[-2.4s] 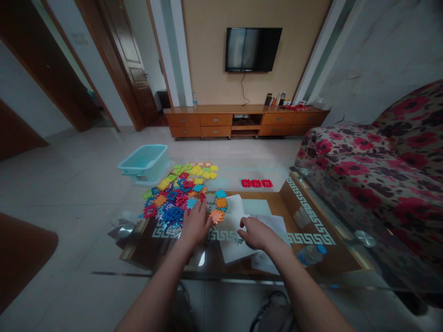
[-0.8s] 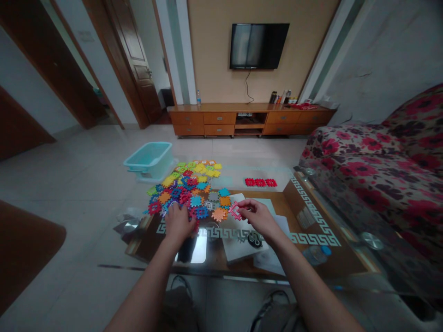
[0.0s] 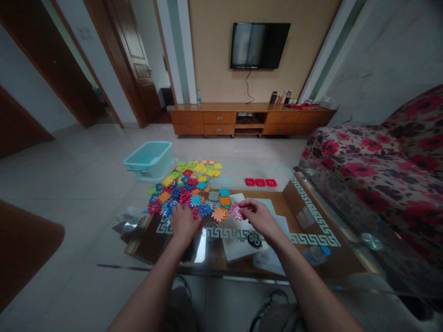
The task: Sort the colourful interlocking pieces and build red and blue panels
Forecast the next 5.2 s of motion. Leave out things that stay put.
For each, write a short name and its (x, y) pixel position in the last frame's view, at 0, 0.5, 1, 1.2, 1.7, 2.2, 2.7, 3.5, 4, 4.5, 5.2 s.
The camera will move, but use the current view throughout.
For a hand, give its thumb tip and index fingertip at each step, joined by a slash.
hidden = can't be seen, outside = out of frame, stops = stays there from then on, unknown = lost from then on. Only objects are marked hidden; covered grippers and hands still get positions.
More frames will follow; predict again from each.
red interlocking piece: (236, 211) (237, 212) (238, 210) (234, 211) (231, 213) (232, 214) (231, 218) (227, 219) (227, 221) (228, 219) (222, 210)
red interlocking piece: (197, 214) (198, 217) (212, 207) (220, 211) (227, 214) (230, 216) (229, 218) (226, 219) (226, 221) (227, 219) (220, 210)
left hand: (198, 215)/(189, 211) (193, 212)/(191, 207) (213, 208)/(211, 209) (220, 211)/(218, 212) (225, 215)/(224, 212) (228, 220)/(226, 211) (229, 220)/(225, 212) (230, 221)/(223, 216) (230, 222)/(223, 218) (230, 222)/(223, 217) (223, 211)/(217, 209)
right hand: (240, 210)/(239, 207) (241, 210)/(239, 207) (239, 208)/(241, 200) (237, 209)/(238, 204) (235, 208)/(237, 203) (234, 211)/(235, 206) (232, 212)/(231, 208) (232, 228)/(225, 210) (232, 229)/(224, 211) (232, 227)/(225, 210) (227, 222)/(229, 205)

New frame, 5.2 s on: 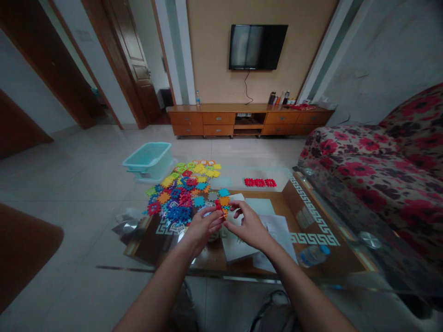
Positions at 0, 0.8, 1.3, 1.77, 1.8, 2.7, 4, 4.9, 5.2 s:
red interlocking piece: (221, 210) (219, 207) (219, 206) (220, 205) (220, 204) (269, 187) (281, 181) stops
red interlocking piece: (219, 210) (218, 207) (218, 206) (218, 205) (219, 204) (269, 188) (281, 182) stops
left hand: (222, 211)/(216, 209) (222, 210)/(216, 206) (222, 210)/(216, 206) (222, 208)/(217, 205) (222, 208)/(217, 205) (247, 241)/(246, 234) stops
right hand: (227, 222)/(228, 205) (222, 215)/(221, 214) (221, 214)/(221, 215) (223, 213)/(222, 214) (223, 212)/(222, 214) (271, 193)/(275, 193) (279, 186)/(286, 188) stops

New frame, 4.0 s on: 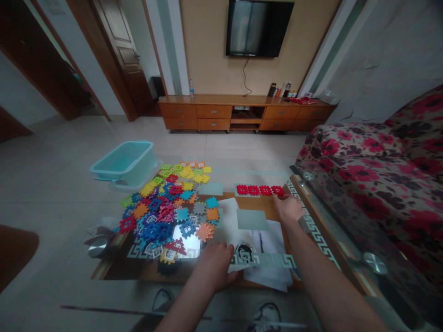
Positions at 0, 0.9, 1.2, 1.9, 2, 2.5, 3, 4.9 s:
right hand: (275, 195)/(283, 197) (274, 194)/(283, 196) (275, 195)/(283, 197) (275, 195)/(284, 197) (275, 195)/(284, 197) (275, 195)/(284, 197) (275, 195)/(284, 197) (247, 238)/(239, 237)

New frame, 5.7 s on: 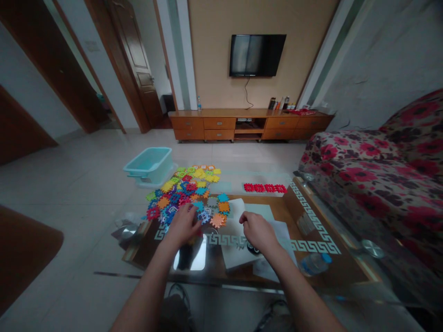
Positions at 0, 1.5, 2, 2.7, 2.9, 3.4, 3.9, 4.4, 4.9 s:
red interlocking piece: (153, 213) (146, 225) stops
left hand: (198, 221)/(198, 211) (177, 207)/(170, 203) (175, 205)/(171, 200) (156, 202)/(157, 194) (156, 205)/(159, 197) (158, 205)/(158, 205) (160, 204)/(159, 206) (164, 200)/(157, 202) (172, 206)/(174, 198)

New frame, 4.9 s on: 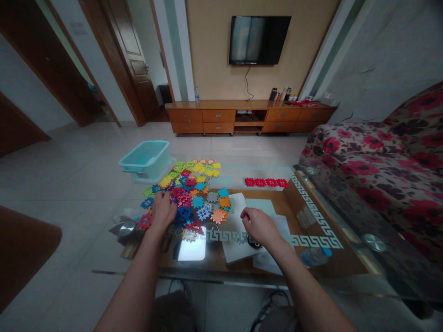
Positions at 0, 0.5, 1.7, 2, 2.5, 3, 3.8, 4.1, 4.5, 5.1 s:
red interlocking piece: hidden (176, 192) (173, 194) (182, 200) (204, 215) (209, 223) (215, 218) (217, 214) (219, 212) (221, 210)
red interlocking piece: hidden hidden hidden hidden (214, 218) (224, 225) (232, 211) (230, 205) (224, 207) (224, 207)
left hand: (171, 202)/(173, 194) (180, 203)/(181, 198) (181, 206)/(181, 200) (177, 199)/(178, 192) (212, 215)/(208, 213) (224, 223)/(221, 221) (211, 212)/(214, 211) (212, 210)/(214, 208) (214, 209)/(215, 207) (216, 209)/(214, 205)
right hand: (246, 217)/(243, 219) (247, 217)/(243, 218) (245, 217)/(243, 220) (245, 218)/(242, 220) (237, 218)/(233, 222) (226, 223)/(225, 224) (235, 206)/(233, 208) (235, 205)/(232, 202) (229, 214)/(225, 210) (224, 220)/(229, 205)

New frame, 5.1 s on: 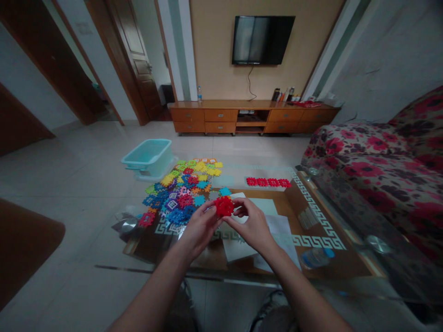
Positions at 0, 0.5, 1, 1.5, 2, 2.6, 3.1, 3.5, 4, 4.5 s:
red interlocking piece: (224, 207) (226, 207) (227, 208) (227, 210) (228, 216) (227, 217) (226, 218) (224, 218) (225, 218) (220, 212)
red interlocking piece: (226, 205) (227, 205) (229, 207) (228, 210) (230, 215) (229, 217) (227, 218) (225, 218) (226, 218) (221, 212)
left hand: (218, 207)/(216, 202) (222, 209)/(218, 207) (223, 210)/(221, 211) (227, 214)/(224, 212) (227, 218)/(224, 218) (224, 221)/(226, 225) (223, 221)/(224, 227) (221, 220)/(222, 227) (222, 220)/(223, 228) (218, 212)/(218, 219)
right hand: (226, 218)/(231, 203) (225, 216)/(232, 201) (227, 218)/(230, 201) (230, 220)/(228, 204) (230, 225)/(229, 210) (228, 226)/(228, 212) (227, 227)/(228, 213) (227, 227)/(229, 213) (227, 225)/(230, 216) (226, 223)/(229, 213)

